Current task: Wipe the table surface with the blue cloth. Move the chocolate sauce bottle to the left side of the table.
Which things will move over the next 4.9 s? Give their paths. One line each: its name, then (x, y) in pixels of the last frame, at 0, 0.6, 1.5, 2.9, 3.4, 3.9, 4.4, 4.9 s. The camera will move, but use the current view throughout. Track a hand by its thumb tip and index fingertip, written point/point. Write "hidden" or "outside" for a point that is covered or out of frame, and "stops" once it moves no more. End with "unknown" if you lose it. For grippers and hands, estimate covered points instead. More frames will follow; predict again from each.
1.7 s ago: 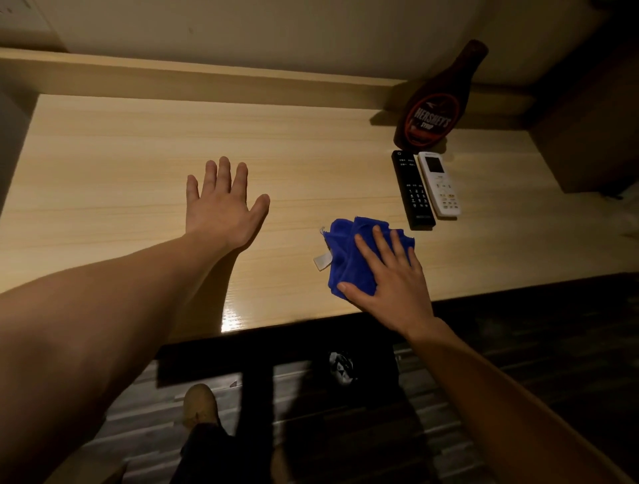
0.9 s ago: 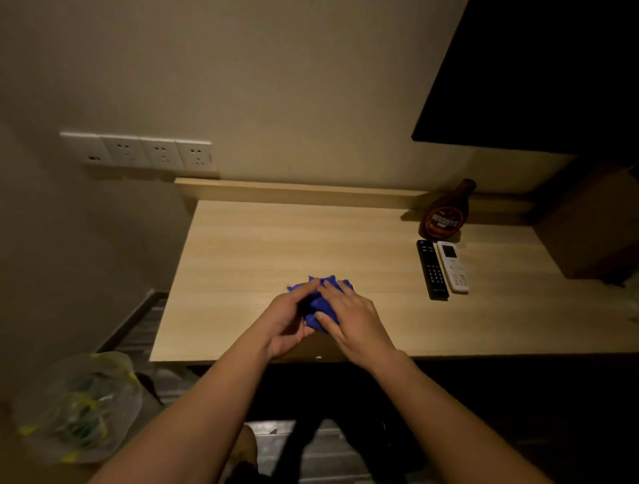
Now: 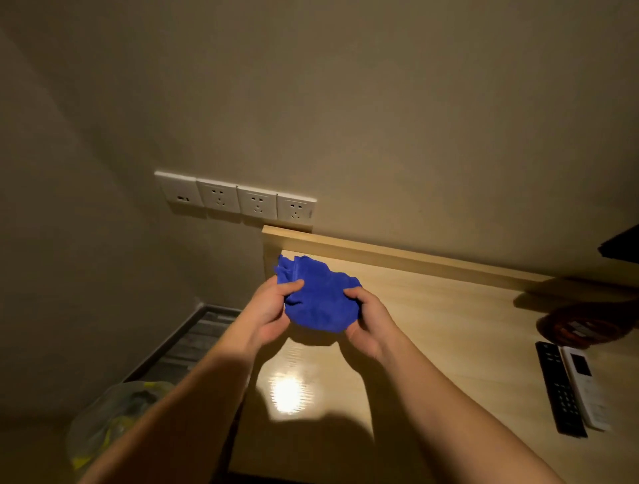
blue cloth: (319, 293) (309, 287) (294, 276) (288, 277) stops
brown chocolate sauce bottle: (587, 323) (587, 323) (587, 323) (590, 323) (584, 319) (510, 288) (412, 262) (370, 253)
left hand: (307, 283)/(308, 273) (290, 272)/(273, 251) (344, 278)/(335, 249) (582, 321)/(556, 296) (568, 317)/(559, 298) (497, 289)/(492, 273) (399, 263)/(397, 246) (357, 256)/(357, 240)
right hand: (339, 293)/(331, 287) (328, 278)/(341, 268) (358, 290)/(378, 262) (625, 339)/(628, 314) (614, 326)/(609, 311) (533, 293)/(533, 274) (428, 266)/(426, 247) (383, 256)/(384, 240)

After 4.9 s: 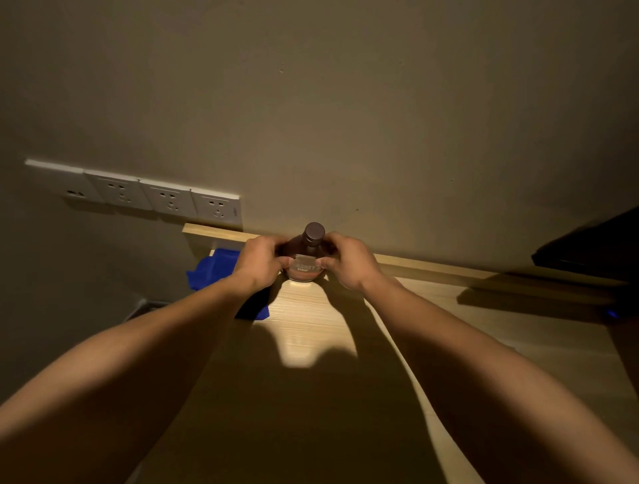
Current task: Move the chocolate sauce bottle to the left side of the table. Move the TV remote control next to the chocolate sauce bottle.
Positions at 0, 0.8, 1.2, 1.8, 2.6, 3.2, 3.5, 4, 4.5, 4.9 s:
black TV remote: (498, 377) (498, 377) (498, 377) (492, 384) (471, 366) (355, 333) (302, 332) (282, 323) stops
left hand: (290, 260)/(292, 241) (284, 282)/(269, 274) (388, 334)/(373, 324) (452, 377)/(430, 335) (441, 373)/(429, 333) (310, 358)/(279, 321) (269, 370)/(231, 334) (262, 372)/(230, 341) (263, 373)/(231, 341) (330, 409)/(293, 368)
right hand: (318, 260)/(321, 241) (334, 276)/(346, 251) (454, 344)/(464, 329) (490, 391)/(507, 388) (467, 371)/(483, 379) (352, 341)/(367, 338) (298, 335)/(313, 336) (282, 323)/(295, 330) (281, 321)/(296, 313) (378, 352)/(388, 344)

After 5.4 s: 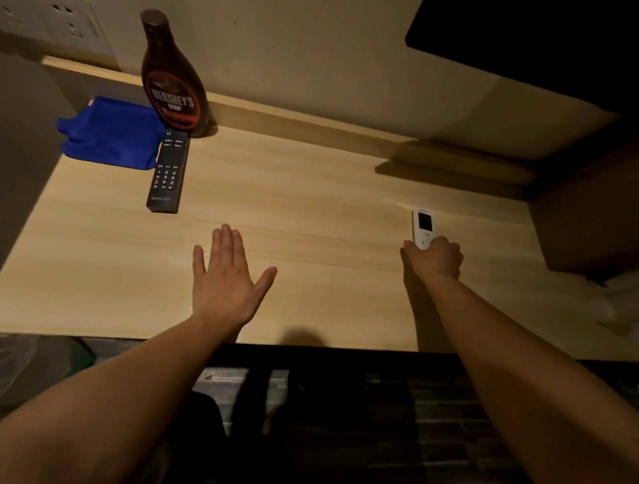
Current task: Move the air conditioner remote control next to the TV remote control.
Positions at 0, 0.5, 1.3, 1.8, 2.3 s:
white air conditioner remote: (423, 236) (425, 241) (279, 198) (208, 177) (200, 172)
left hand: (271, 264)/(231, 229) (271, 264)/(230, 230) (171, 226)/(125, 196) (154, 230)/(108, 205) (161, 236)/(121, 216)
right hand: (407, 240)/(431, 245) (413, 249)/(431, 252) (269, 206)/(285, 209) (200, 181)/(216, 180) (186, 175)/(203, 174)

